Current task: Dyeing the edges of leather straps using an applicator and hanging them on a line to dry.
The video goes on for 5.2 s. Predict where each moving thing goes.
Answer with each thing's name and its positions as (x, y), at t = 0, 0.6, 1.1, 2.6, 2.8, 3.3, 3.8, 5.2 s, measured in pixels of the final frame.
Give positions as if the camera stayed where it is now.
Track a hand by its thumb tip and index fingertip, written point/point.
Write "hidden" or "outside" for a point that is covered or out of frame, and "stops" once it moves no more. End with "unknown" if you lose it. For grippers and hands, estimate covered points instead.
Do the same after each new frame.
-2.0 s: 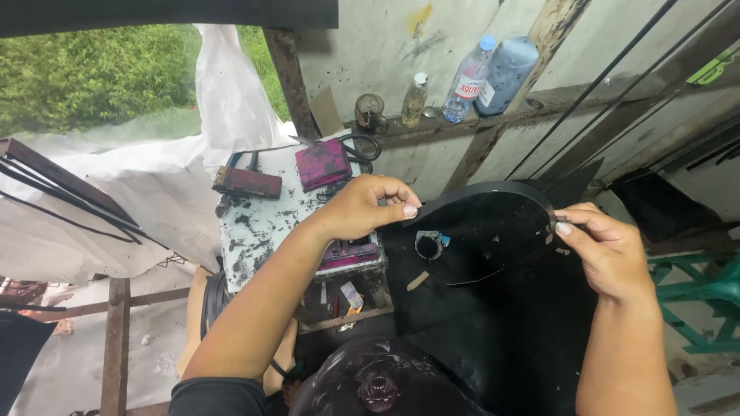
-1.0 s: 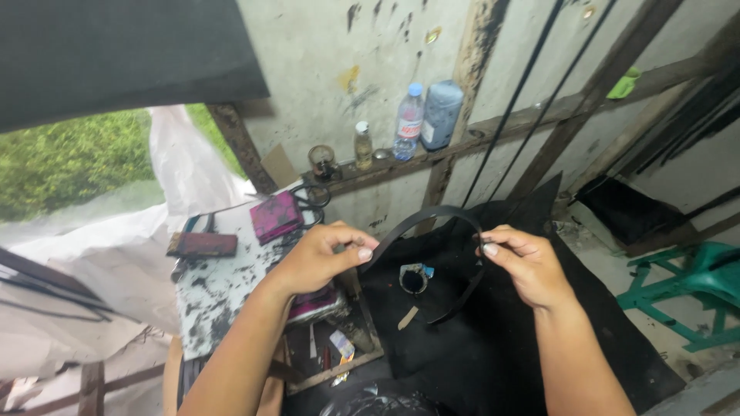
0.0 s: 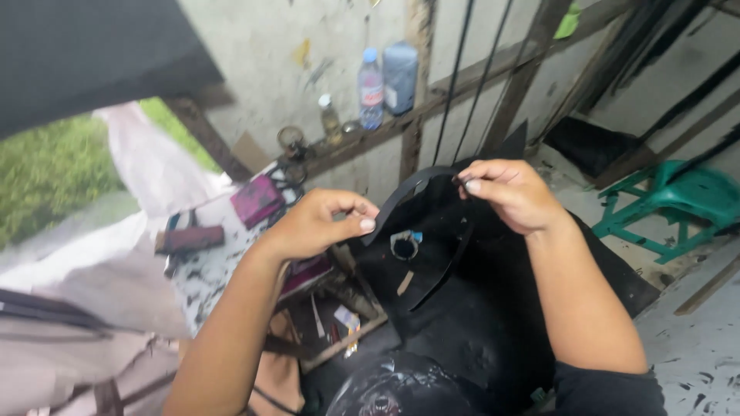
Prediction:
black leather strap: (460, 185) (381, 212) (369, 213) (595, 184) (632, 169) (665, 108) (724, 21) outside
left hand: (372, 226)/(376, 221) (296, 247)/(299, 243) (285, 250)/(286, 245) (532, 148)/(541, 154) (590, 133)/(597, 138) outside outside outside
right hand: (470, 188)/(464, 182) (374, 213)/(366, 209) (361, 209)/(352, 209) (609, 165)/(597, 161) (648, 141)/(633, 140) (688, 68)/(679, 64) outside outside

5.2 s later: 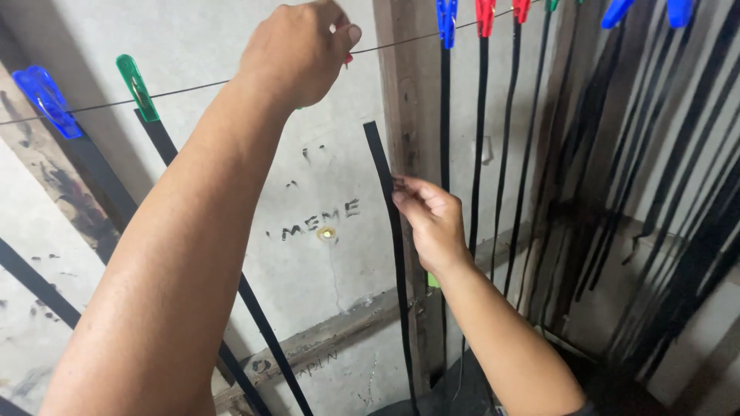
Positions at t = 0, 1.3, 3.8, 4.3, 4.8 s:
black leather strap: (400, 266) (384, 218) (393, 209) stops
red clothespin: (347, 58) (357, 53) (385, 54) (385, 54) hidden
left hand: (347, 30)/(341, 51) (369, 14)/(333, 49) unknown
right hand: (397, 196)/(393, 177) (379, 142)/(379, 125) (413, 283)/(410, 264) (425, 302)/(428, 276) outside

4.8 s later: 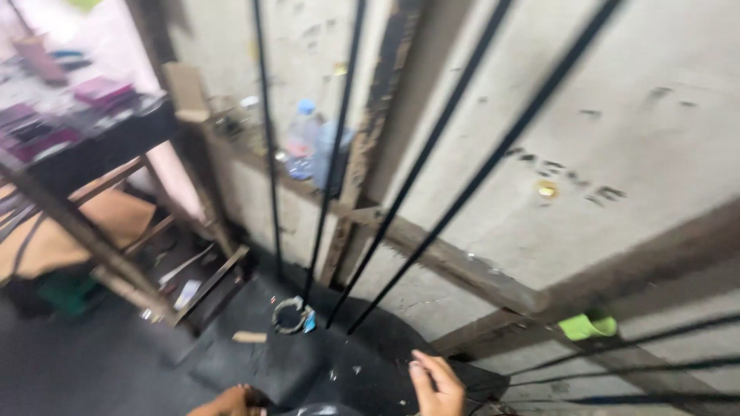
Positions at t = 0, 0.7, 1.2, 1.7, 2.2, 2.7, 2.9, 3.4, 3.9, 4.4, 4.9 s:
black leather strap: hidden hidden hidden hidden hidden hidden (7, 204) (1, 206) outside outside outside
right hand: (416, 368)/(415, 355) outside/(312, 410) (257, 393)/(261, 395) (202, 301)/(210, 299) (156, 389)/(166, 397) (79, 352)/(95, 362) (68, 363)/(81, 375) (27, 313)/(50, 312) outside outside/(4, 197) outside

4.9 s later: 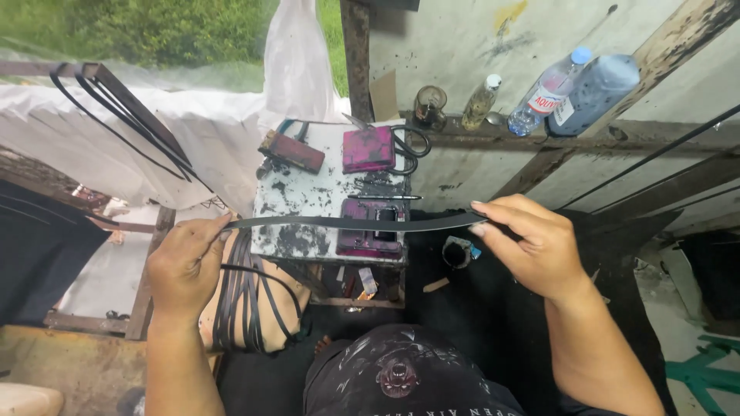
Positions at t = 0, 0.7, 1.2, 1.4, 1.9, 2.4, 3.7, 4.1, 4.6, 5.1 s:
black leather strap: (272, 222) (250, 201) (270, 199) (312, 202) (226, 199) (245, 199) (309, 210) (330, 214) (258, 215) (264, 216)
left hand: (224, 231)/(228, 220) (251, 221)/(251, 183) (299, 192)/(309, 188) (304, 198)/(309, 194) (317, 192)/(319, 191) (339, 204)/(338, 205) (299, 199)/(293, 207) (324, 206)/(318, 211) (354, 212)/(352, 212) (359, 216)/(359, 215)
right hand: (476, 226)/(472, 208) (412, 197)/(416, 176) (410, 203)/(410, 193) (400, 212)/(392, 202) (380, 214)/(381, 207) (381, 216)/(383, 212) (384, 220)/(377, 219) (410, 221)/(402, 221) (439, 219)/(432, 220) (453, 221)/(446, 221)

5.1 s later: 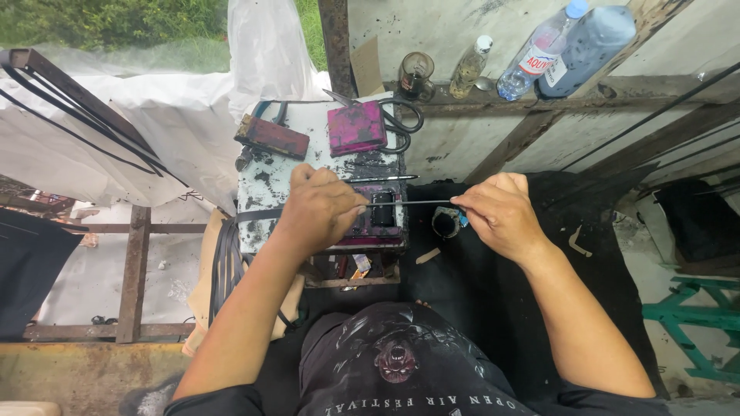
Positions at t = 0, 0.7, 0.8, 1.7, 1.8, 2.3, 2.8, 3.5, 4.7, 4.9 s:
black leather strap: (261, 215) (268, 215) (269, 215) (376, 207) (376, 208) (391, 210) (397, 212) (404, 212) (406, 217) (367, 205)
left hand: (364, 206)/(364, 205) (375, 203)/(375, 202) (370, 204)/(371, 202) (361, 208)/(365, 207) (356, 207)/(358, 207) (374, 212)/(375, 209) (377, 207)/(378, 214) (381, 203)/(375, 218) (370, 215)/(380, 211) (297, 213)/(303, 200)
right hand: (463, 202)/(456, 203) (492, 202)/(487, 203) (495, 201)/(490, 203) (534, 208)/(525, 209) (535, 208)/(526, 210) (561, 213)/(551, 213) (584, 216)/(575, 211) (602, 220)/(598, 214) (452, 213)/(441, 210) (438, 202)/(430, 200)

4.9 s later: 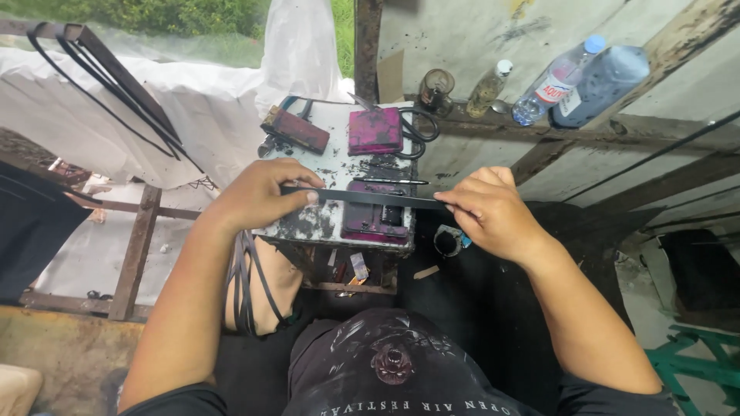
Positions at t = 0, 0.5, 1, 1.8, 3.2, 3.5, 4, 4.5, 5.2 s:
black leather strap: (382, 199) (350, 199) (372, 201) (344, 199) (423, 206) (430, 203) (413, 203) (359, 200) (386, 203)
left hand: (314, 197)/(321, 186) (294, 196)/(293, 190) (323, 200)/(323, 194) (281, 195)/(284, 190) (396, 200)/(394, 196) (407, 195)/(406, 195) (379, 200)/(387, 197) (309, 196)/(306, 192) (342, 197)/(341, 193)
right hand: (449, 204)/(442, 201) (418, 206)/(401, 202) (444, 209)/(431, 204) (410, 206)/(395, 205) (515, 222)/(504, 219) (519, 213)/(503, 212) (459, 205)/(446, 202) (424, 207)/(408, 202) (452, 211)/(439, 206)

